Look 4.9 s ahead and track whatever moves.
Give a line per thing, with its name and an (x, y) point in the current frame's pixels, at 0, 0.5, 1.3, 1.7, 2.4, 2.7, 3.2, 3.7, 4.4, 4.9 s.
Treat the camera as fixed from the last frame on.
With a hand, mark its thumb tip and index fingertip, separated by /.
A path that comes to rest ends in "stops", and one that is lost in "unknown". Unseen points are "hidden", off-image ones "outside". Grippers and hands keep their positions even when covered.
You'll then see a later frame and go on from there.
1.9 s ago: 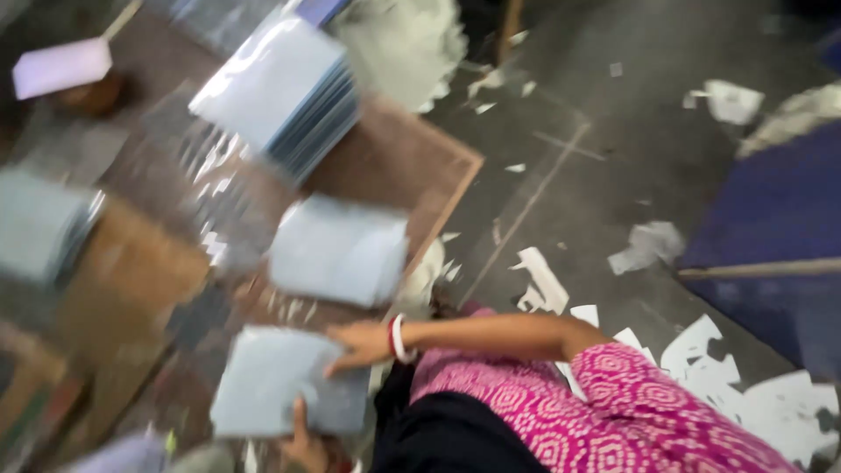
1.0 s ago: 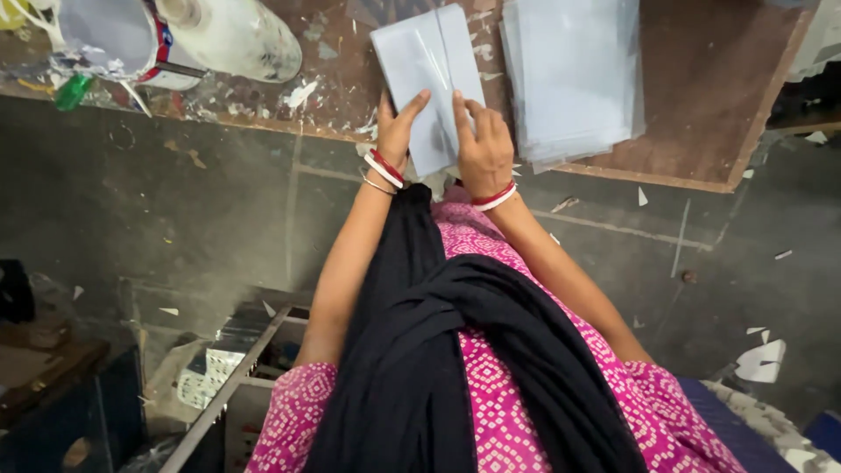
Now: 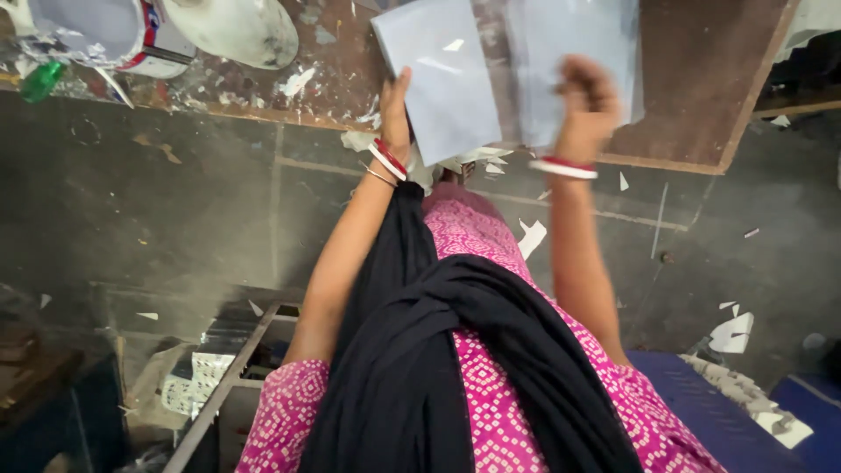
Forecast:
stack of clear plastic sleeves: (438, 76) (443, 71) (441, 69) (404, 72) (430, 64) (425, 67) (413, 67) (409, 69) (395, 70) (391, 66)
left hand: (410, 74)/(411, 65) (443, 80)/(424, 66) (444, 73)/(419, 59) (399, 76)/(381, 60) (432, 71)/(408, 58) (391, 58)/(398, 55) (396, 64)/(393, 56) (393, 74)/(384, 57) (387, 81)/(372, 60) (392, 74)/(370, 60)
right hand: (566, 77)/(571, 62) (491, 82)/(499, 67) (492, 85)/(496, 60) (505, 62)/(539, 5) (461, 97)/(488, 62) (549, 80)/(557, 44) (445, 88)/(469, 57) (592, 45)/(610, 12) (585, 31)/(599, 10) (421, 109)/(432, 76)

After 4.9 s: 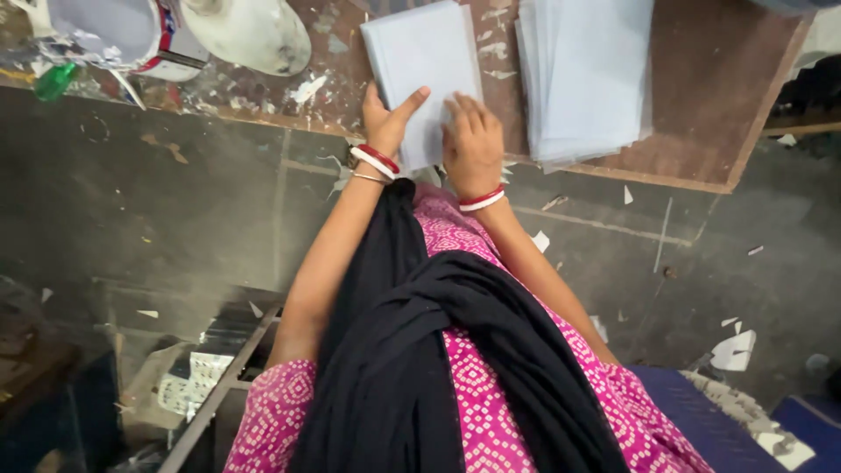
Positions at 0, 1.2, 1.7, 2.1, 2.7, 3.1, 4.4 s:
stack of clear plastic sleeves: (423, 81) (445, 83) (446, 82) (441, 86) stops
left hand: (424, 89)/(401, 73) (452, 93)/(423, 74) (447, 99)/(421, 77) (445, 99)/(419, 76) (442, 96)/(415, 75) stops
right hand: (450, 124)/(464, 93) (506, 112)/(520, 82) (547, 103)/(553, 91) (602, 92)/(604, 76) (545, 87)/(547, 87) (537, 98)/(552, 80) (632, 79)/(646, 60)

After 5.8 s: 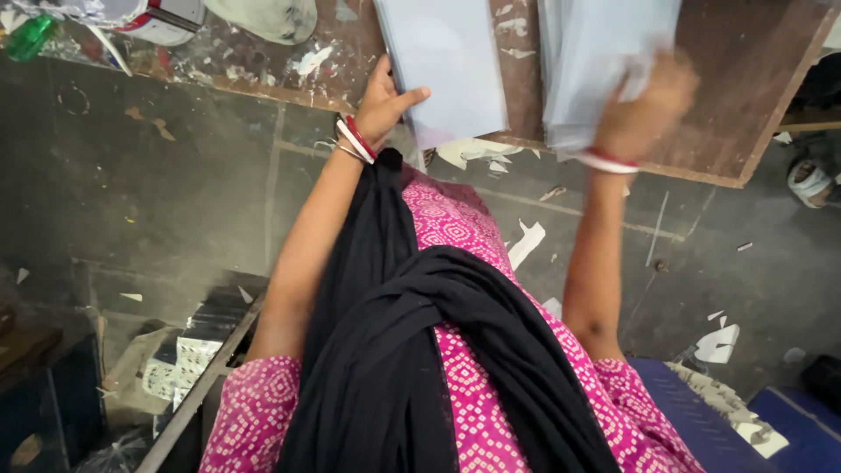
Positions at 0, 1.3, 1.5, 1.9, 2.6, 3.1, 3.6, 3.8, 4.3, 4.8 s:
stack of clear plastic sleeves: (444, 63) (447, 64) (441, 67) (442, 64) (436, 65) (441, 66) (439, 70) (436, 69) (433, 80) (433, 79)
left hand: (428, 90)/(415, 48) (438, 91)/(423, 55) (440, 90)/(423, 60) (427, 99)/(417, 59) (428, 98)/(416, 61) (428, 100)/(418, 60) (427, 100)/(416, 66) (426, 99)/(415, 67) (422, 103)/(411, 76) (423, 105)/(411, 78)
right hand: (617, 71)/(626, 56) (597, 77)/(622, 49) (485, 85)/(506, 71) (638, 62)/(646, 58) (519, 91)/(525, 61) (499, 83)/(513, 67) (614, 80)/(630, 62) (482, 99)/(507, 75) (537, 102)/(549, 75) (589, 89)/(605, 60)

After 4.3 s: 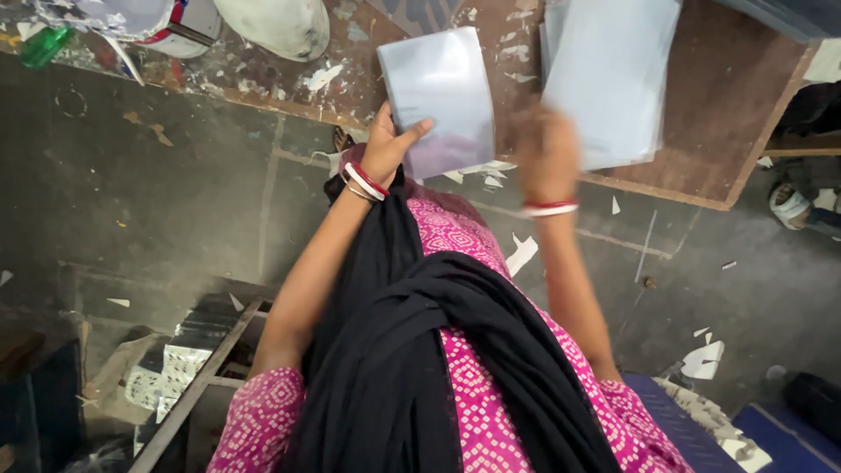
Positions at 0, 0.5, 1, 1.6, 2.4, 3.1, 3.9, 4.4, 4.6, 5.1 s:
left hand: (428, 124)/(417, 98) (429, 125)/(418, 100) (428, 129)/(411, 103) (428, 128)/(414, 109) (417, 126)/(414, 112) (414, 125)/(412, 112) stops
right hand: (537, 126)/(549, 102) (586, 116)/(601, 90) (531, 118)/(540, 102) (532, 107)/(535, 96) (494, 116)/(496, 88) (492, 123)/(517, 115) (478, 117)/(496, 90) (633, 106)/(646, 86) (489, 126)/(511, 101) (628, 102)/(639, 89)

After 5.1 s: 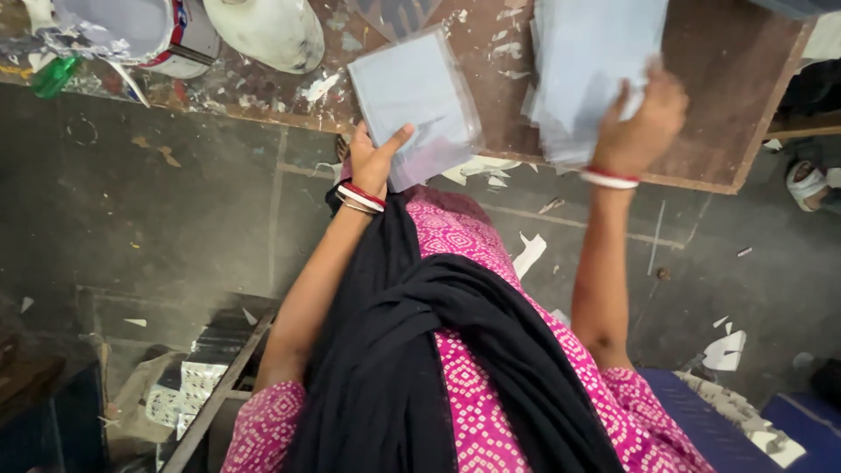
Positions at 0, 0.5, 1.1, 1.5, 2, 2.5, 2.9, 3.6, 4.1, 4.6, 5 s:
right hand: (615, 87)/(626, 74) (648, 73)/(654, 66) (629, 81)/(637, 77) (475, 116)/(478, 95) (461, 128)/(452, 108) (481, 113)/(494, 87) (612, 76)/(627, 59) (558, 104)/(576, 82) (452, 119)/(471, 94) (470, 123)/(467, 97) (562, 95)/(572, 68)

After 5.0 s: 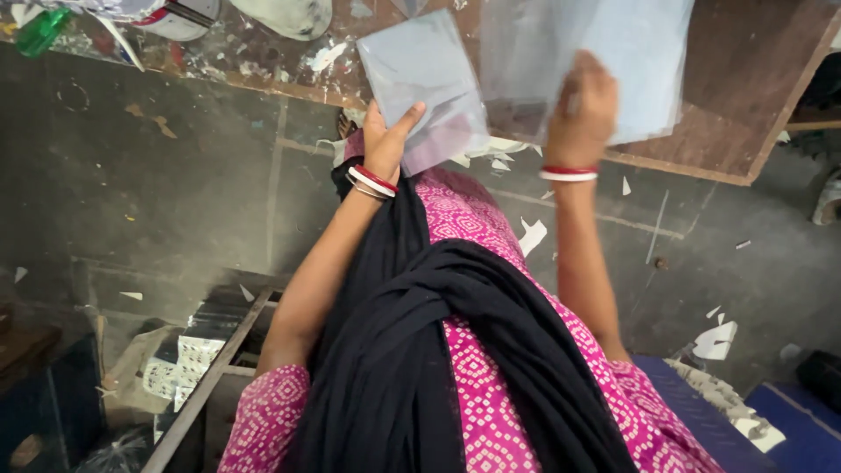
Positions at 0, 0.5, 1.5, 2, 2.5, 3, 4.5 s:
stack of clear plastic sleeves: (422, 92) (420, 92) (443, 90) (444, 93) (403, 106) (385, 93) (385, 101)
clear plastic sleeve: hidden hidden (575, 75) (698, 65) hidden hidden hidden
left hand: (420, 107)/(406, 87) (424, 107)/(407, 88) (441, 108)/(414, 85) (443, 108)/(417, 86) (399, 118)/(380, 92) (395, 109)/(376, 95) (375, 122)/(372, 111)
right hand: (575, 79)/(589, 50) (484, 78)/(518, 51) (542, 87)/(562, 38) (745, 67)/(764, 38) (620, 58)/(635, 40) (432, 112)/(449, 73) (481, 118)/(469, 104)

